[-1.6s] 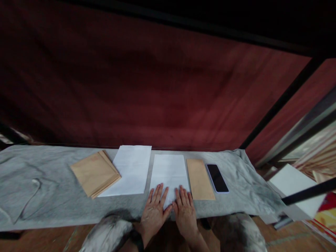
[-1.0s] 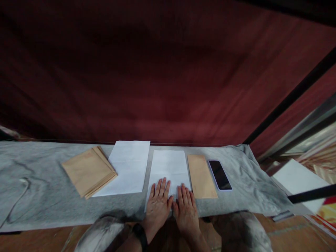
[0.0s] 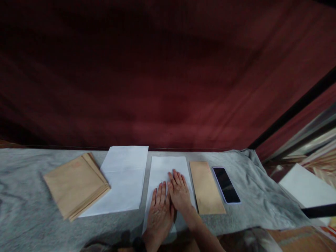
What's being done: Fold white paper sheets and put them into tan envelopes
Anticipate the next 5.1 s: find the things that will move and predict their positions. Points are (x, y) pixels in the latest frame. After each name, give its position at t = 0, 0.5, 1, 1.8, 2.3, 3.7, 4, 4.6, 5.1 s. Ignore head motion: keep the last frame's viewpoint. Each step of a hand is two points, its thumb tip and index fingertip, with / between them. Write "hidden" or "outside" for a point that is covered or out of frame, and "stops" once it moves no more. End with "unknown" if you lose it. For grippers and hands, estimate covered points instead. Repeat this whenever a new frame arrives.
left hand: (169, 203)/(171, 186) (171, 203)/(171, 187) (169, 203)/(171, 186) (170, 181)/(169, 169) (164, 217)/(163, 200) (170, 225)/(168, 206) (166, 233)/(165, 210) (154, 238)/(164, 216) (150, 241)/(160, 234)
right hand: (170, 183)/(169, 173) (168, 170)/(169, 161) (170, 189)/(174, 176) (175, 204)/(178, 189) (175, 204)/(178, 189) (174, 224)/(176, 205) (176, 229)/(179, 210) (181, 235)/(181, 215) (196, 233)/(185, 222)

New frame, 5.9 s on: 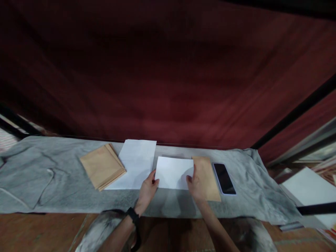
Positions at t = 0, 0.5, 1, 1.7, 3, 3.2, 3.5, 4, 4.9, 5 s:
left hand: (157, 180)/(157, 171) (159, 182)/(163, 172) (169, 182)/(167, 171) (173, 177)/(173, 166) (170, 174)/(168, 164) (171, 174)/(167, 164) (171, 174)/(166, 163) (173, 176)/(172, 165) (172, 175)/(168, 164) (173, 175)/(169, 165)
right hand: (189, 175)/(193, 165) (180, 180)/(180, 169) (177, 177)/(182, 168) (179, 172)/(184, 163) (174, 175)/(176, 166) (177, 175)/(180, 165) stops

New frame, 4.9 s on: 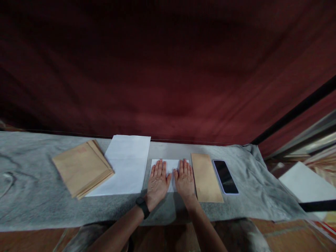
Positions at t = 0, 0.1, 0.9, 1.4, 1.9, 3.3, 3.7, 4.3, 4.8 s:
white paper sheet: (171, 175) (171, 175) (171, 175) (171, 175) (170, 164) (171, 184) stops
left hand: (169, 175)/(164, 163) (170, 175)/(165, 164) (168, 176)/(169, 165) (169, 176)/(164, 164) (166, 169)/(161, 154) (159, 168)/(164, 163) (155, 169)/(161, 169) (172, 175)/(172, 166) (167, 179)/(167, 167)
right hand: (176, 172)/(180, 162) (176, 172)/(180, 162) (175, 174)/(177, 164) (178, 165)/(177, 158) (179, 153)/(177, 152) (182, 167)/(179, 166) (180, 167)/(177, 164) (175, 178)/(174, 167) (173, 182)/(175, 170)

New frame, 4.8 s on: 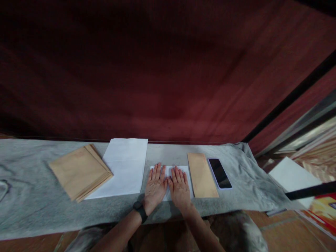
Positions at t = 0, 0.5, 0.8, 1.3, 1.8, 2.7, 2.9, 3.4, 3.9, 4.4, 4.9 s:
left hand: (166, 179)/(165, 168) (167, 182)/(166, 170) (166, 185)/(162, 172) (163, 184)/(160, 172) (168, 183)/(166, 171) (165, 182)/(158, 171) (160, 193)/(155, 180) (161, 200)/(155, 185) (160, 195)/(156, 183) (165, 177)/(163, 167) (160, 169)/(163, 166)
right hand: (171, 181)/(172, 170) (173, 182)/(177, 170) (174, 182)/(179, 170) (172, 179)/(176, 168) (175, 179)/(180, 168) (172, 179)/(178, 169) (173, 179)/(178, 169) (174, 198)/(178, 184) (175, 198)/(177, 186) (172, 181)/(172, 171) (179, 173)/(176, 166)

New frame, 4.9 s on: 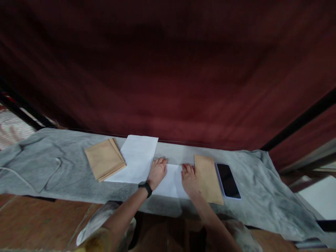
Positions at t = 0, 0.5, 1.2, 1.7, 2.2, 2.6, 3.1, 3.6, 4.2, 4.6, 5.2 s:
white paper sheet: (172, 181) (171, 181) (173, 181) (174, 180) (174, 180) (173, 180) (173, 180) (173, 181) (173, 180) (173, 180) (176, 173)
left hand: (165, 166)/(168, 163) (163, 164)/(166, 166) (169, 173)/(168, 163) (170, 176)/(169, 166) (171, 178)/(168, 167) (170, 178)/(166, 167) (169, 187)/(169, 175) (167, 187)/(165, 175) (168, 182)/(165, 171) (164, 175)/(169, 166) (167, 156)/(169, 159)
right hand: (183, 172)/(181, 165) (181, 171)/(181, 164) (179, 172)/(180, 164) (174, 178)/(174, 168) (178, 176)/(181, 166) (175, 179)/(178, 168) (176, 179)/(178, 169) (176, 179)/(180, 168) (176, 180)/(177, 169) (181, 174)/(180, 165) (190, 163)/(187, 163)

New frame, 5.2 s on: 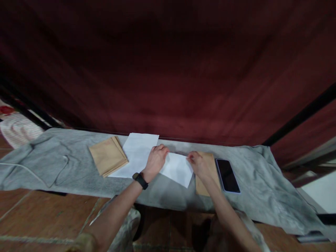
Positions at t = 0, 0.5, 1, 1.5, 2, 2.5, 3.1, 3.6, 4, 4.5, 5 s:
left hand: (167, 153)/(169, 155) (157, 184)/(163, 184) (160, 192)/(166, 189) (176, 178)/(173, 168) (174, 175)/(175, 166) (173, 174)/(175, 165) (169, 172)/(168, 163) (173, 171)/(172, 162) (168, 174)/(166, 163) (171, 182)/(172, 172) (166, 184)/(165, 173)
right hand: (190, 159)/(187, 159) (184, 182)/(180, 183) (176, 179)/(175, 170) (177, 179)/(175, 169) (179, 170)/(179, 161) (179, 168)/(179, 160) (177, 172)/(180, 162) (178, 172)/(181, 162) (179, 172)/(185, 163) (179, 173)/(186, 164) (173, 180)/(174, 169)

